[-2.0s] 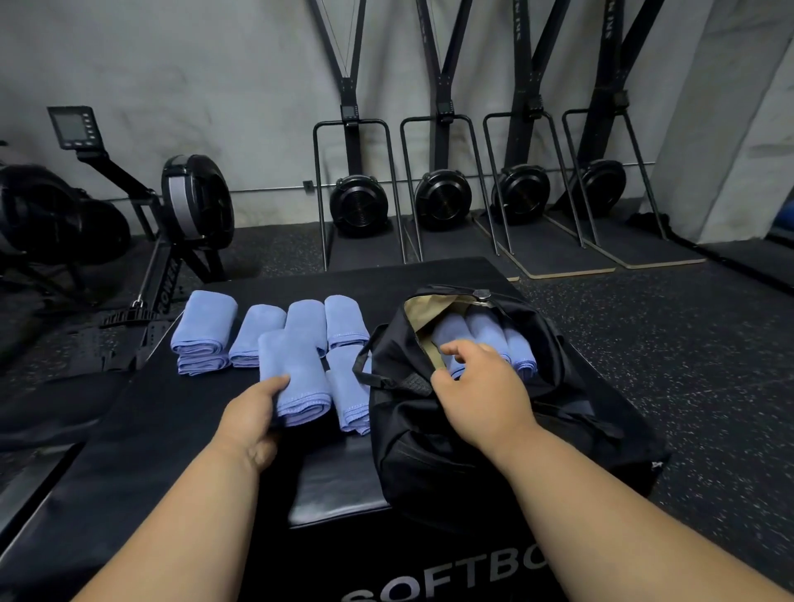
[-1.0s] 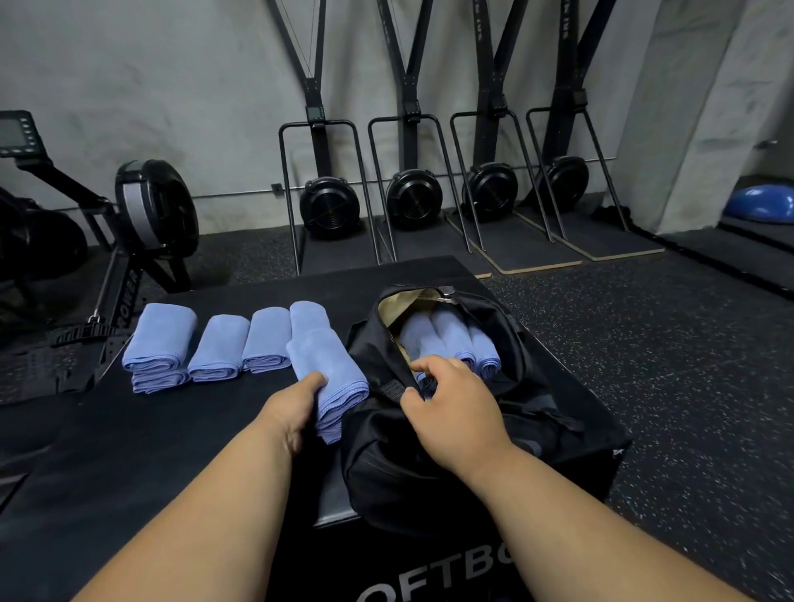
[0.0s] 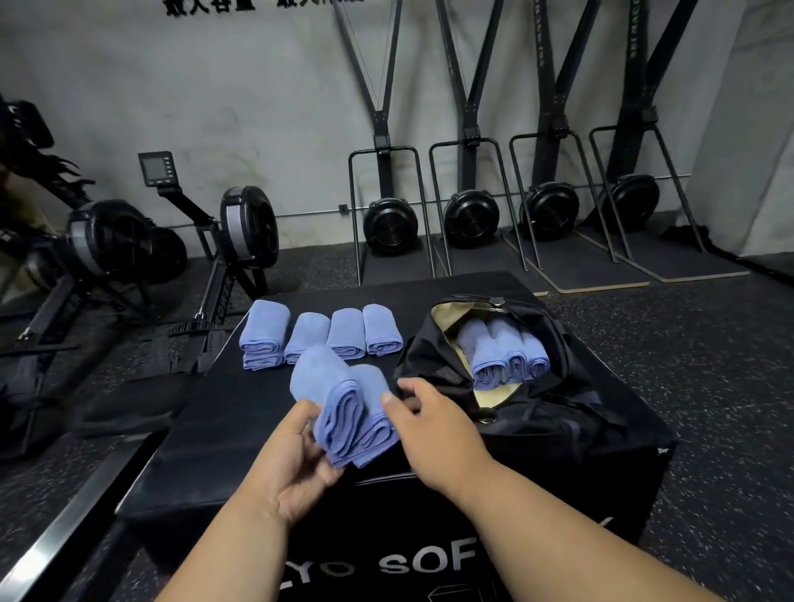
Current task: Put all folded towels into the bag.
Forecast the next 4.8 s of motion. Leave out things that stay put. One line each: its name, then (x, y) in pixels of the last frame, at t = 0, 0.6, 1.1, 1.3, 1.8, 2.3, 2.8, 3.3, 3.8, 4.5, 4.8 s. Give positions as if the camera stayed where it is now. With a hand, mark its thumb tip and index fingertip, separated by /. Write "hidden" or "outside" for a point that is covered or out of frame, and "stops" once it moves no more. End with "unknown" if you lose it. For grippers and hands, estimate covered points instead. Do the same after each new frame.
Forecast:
black duffel bag: (502, 379) (502, 379) (505, 417) (500, 412) (486, 390) (462, 390) (462, 394) (464, 392) (469, 389) stops
folded blue towel: (326, 395) (414, 381) (525, 354) (510, 353) (453, 350) (433, 334) (423, 329) (425, 328) (433, 331) (436, 331) (438, 341)
folded blue towel: (370, 416) (476, 399) (583, 347) (555, 337) (480, 360) (449, 357) hidden hidden hidden hidden hidden
left hand: (337, 416)/(345, 412) (404, 379)/(417, 348) (461, 382)/(468, 358) (475, 369)/(474, 348) (432, 356)/(432, 328) (428, 350)/(427, 319) (424, 358)/(421, 327) (424, 354)/(420, 324) (416, 346)/(412, 309) (421, 338)/(416, 305) (423, 343)/(421, 310)
right hand: (383, 395)/(395, 381) (403, 387)/(439, 337) (523, 375)/(542, 322) (515, 370)/(524, 326) (454, 346)/(459, 329) (421, 308)/(435, 316) (427, 344)/(452, 319) (417, 335)/(423, 334) (439, 359)/(442, 349) (423, 339)/(448, 322) (433, 353)/(427, 329)

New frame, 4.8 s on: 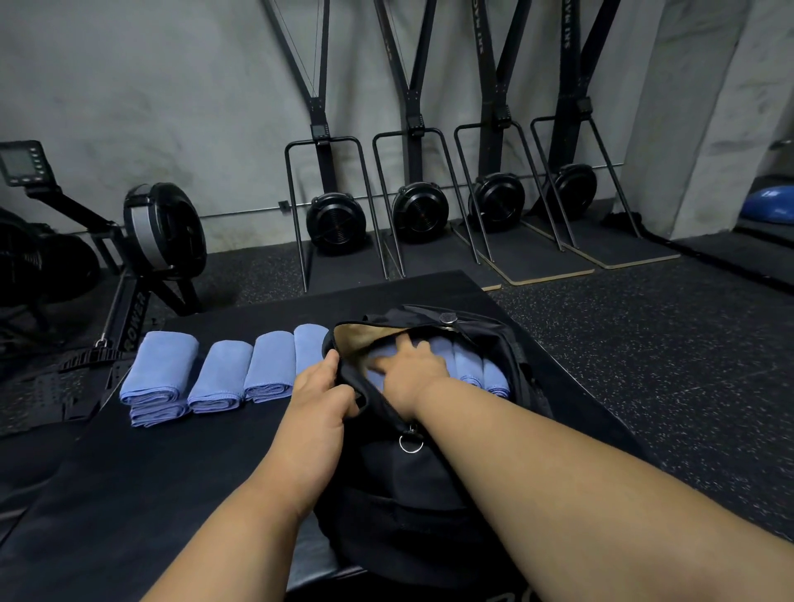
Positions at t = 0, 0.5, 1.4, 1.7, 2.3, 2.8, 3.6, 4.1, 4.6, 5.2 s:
black duffel bag: (428, 441) (427, 440) (431, 431) (442, 434) (454, 420) stops
stack of two folded blue towels: (160, 377) (160, 377) (160, 377) (160, 377) (160, 377) (165, 371) (171, 335) (220, 352) (164, 402) (188, 494)
folded blue towel: (221, 376) (221, 376) (221, 376) (221, 376) (221, 376) (221, 376) (221, 376) (221, 376) (204, 431) (264, 555)
left hand: (353, 403)/(353, 346) (347, 404)/(339, 349) (293, 492)/(303, 441) (267, 511)/(272, 465) (190, 410)/(188, 422) (149, 368)/(155, 391) (167, 346)/(166, 350) (221, 357)/(231, 370) (167, 422)/(167, 424) (183, 531)/(241, 507)
right hand: (377, 390)/(369, 358) (391, 400)/(384, 357) (420, 420)/(419, 405) (387, 444)/(376, 418) (245, 436)/(239, 394) (240, 424)/(248, 392) (244, 427)/(254, 392) (280, 416)/(288, 386) (265, 430)/(272, 397) (203, 444)/(285, 403)

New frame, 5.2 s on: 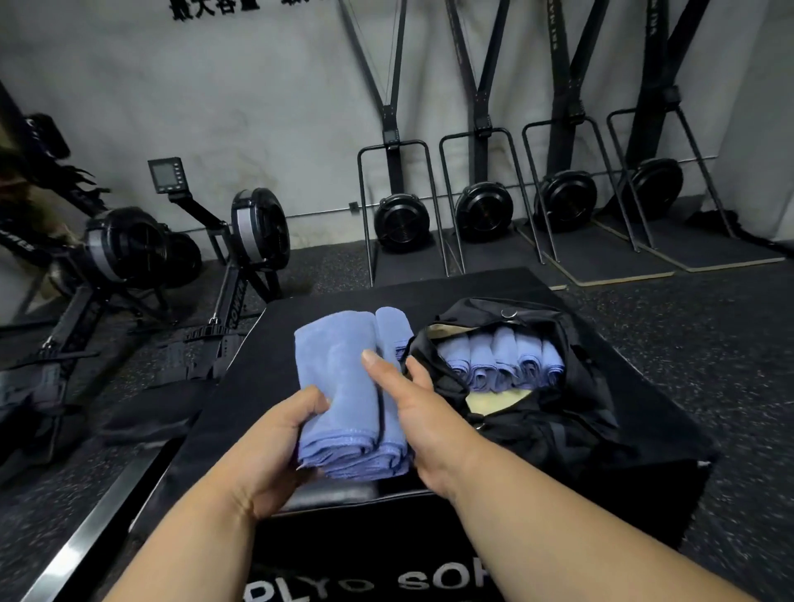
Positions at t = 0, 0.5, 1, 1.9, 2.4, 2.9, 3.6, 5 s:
black duffel bag: (515, 385) (515, 385) (501, 420) (491, 411) (496, 409) (502, 415) (504, 404) (492, 391)
stack of two folded blue towels: (341, 391) (546, 359) (556, 335) (463, 353) (465, 394) (488, 397) (488, 426) (488, 426)
folded blue towel: (387, 434) (546, 441) (574, 401) (507, 326) (516, 359) (531, 365) (521, 371) (521, 371)
folded blue towel: (359, 338) (359, 338) (359, 338) (359, 338) (359, 338) (359, 338) (359, 338) (399, 317)
folded blue towel: (393, 330) (393, 330) (393, 330) (393, 330) (393, 330) (393, 330) (393, 330) (409, 348)
left hand: (338, 413)/(366, 411) (483, 370)/(520, 386) (462, 401)/(467, 370) (418, 410)/(426, 407) (423, 401)/(426, 403) (422, 393)/(413, 376) (372, 367)/(362, 373) (405, 326)/(396, 339)
right hand: (357, 355)/(388, 351) (539, 359)/(530, 345) (555, 339)/(573, 318) (460, 366)/(494, 319) (477, 409)/(496, 368) (488, 417)/(518, 355) (448, 345)/(451, 334) (475, 316)/(474, 315)

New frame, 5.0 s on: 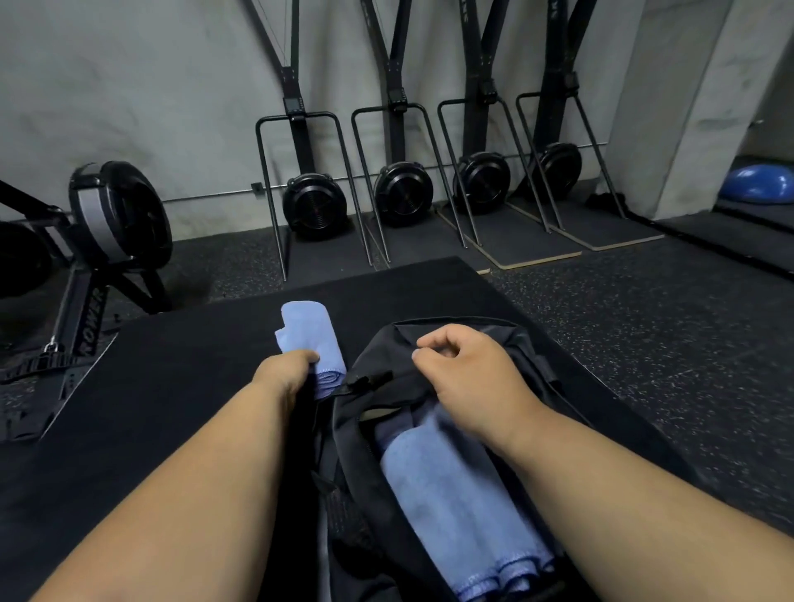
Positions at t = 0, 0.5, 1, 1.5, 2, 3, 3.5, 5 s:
black duffel bag: (453, 465) (499, 502) (597, 456) (487, 542) (502, 579) (463, 481) (438, 412) (391, 319)
folded blue towel: (310, 339) (266, 356) (434, 430) (444, 430) (432, 435) (420, 437) (420, 437) hidden
folded blue towel: (328, 382) (324, 385) (505, 590) (507, 419) (520, 446) (489, 445) (489, 445) hidden
left hand: (319, 354)/(308, 370) (269, 383)/(287, 380) (478, 521)/(460, 497) outside/(389, 587) (378, 574)/(373, 559) (400, 394)/(360, 365) (358, 386)/(355, 342) (360, 342)/(316, 351)
right hand: (420, 352)/(418, 349) (413, 401)/(414, 384) (463, 438)/(430, 440) (481, 424)/(478, 416) (508, 480)/(537, 394) (488, 374)/(501, 345) (501, 332)/(487, 331) (411, 355)/(427, 301)

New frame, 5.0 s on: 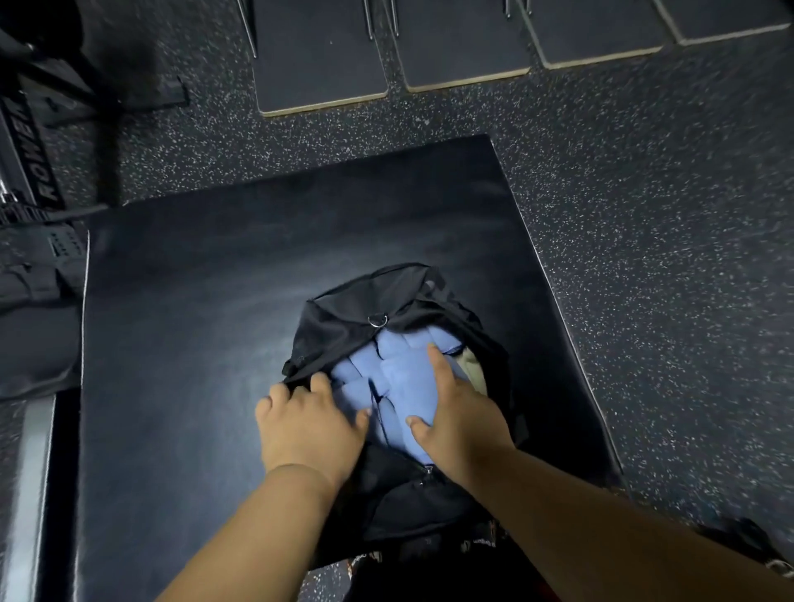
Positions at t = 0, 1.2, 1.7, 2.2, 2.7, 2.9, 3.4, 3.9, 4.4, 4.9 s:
left hand: (366, 401)/(324, 396) (370, 444)/(362, 456) (387, 448)/(374, 452) (350, 485)/(383, 433) (344, 491)/(378, 467) (357, 483)/(384, 459) (362, 471)/(385, 448) (387, 468)/(421, 425) (382, 485)/(404, 443) (432, 489)/(444, 462)
right hand: (412, 409)/(436, 338) (435, 426)/(450, 357) (437, 428)/(453, 360) (436, 430)/(450, 363) (434, 432)/(447, 365) (439, 431)/(451, 366) (444, 435)/(457, 369) (447, 438)/(463, 368) (432, 444)/(439, 376) (451, 432)/(469, 363)

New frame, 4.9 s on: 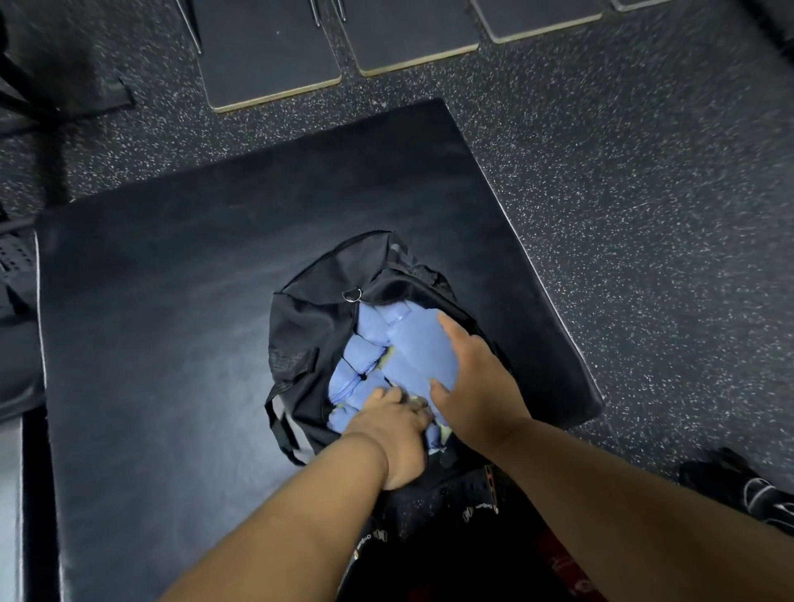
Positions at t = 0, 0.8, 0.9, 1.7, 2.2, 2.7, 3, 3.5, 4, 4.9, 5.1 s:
black duffel bag: (382, 362) (382, 362) (382, 362) (382, 362) (382, 362) (383, 374) (385, 373) (384, 372) (356, 410) (367, 395) (366, 396)
left hand: (422, 440)/(432, 415) (403, 447)/(407, 413) (402, 444)/(407, 412) (394, 455)/(392, 412) (371, 403)/(379, 351) (373, 389)/(380, 354) (388, 400)/(391, 362) (273, 369)/(275, 357) (269, 478)/(248, 466) (370, 521)/(379, 458) (379, 529)/(394, 450)
right hand: (433, 377)/(443, 306) (410, 400)/(401, 336) (418, 396)/(407, 333) (396, 405)/(392, 359) (411, 419)/(404, 362) (428, 417)/(429, 378) (428, 442)/(450, 427) (453, 445)/(470, 441) (479, 443)/(479, 436) (481, 508)/(467, 497) (491, 508)/(478, 492)

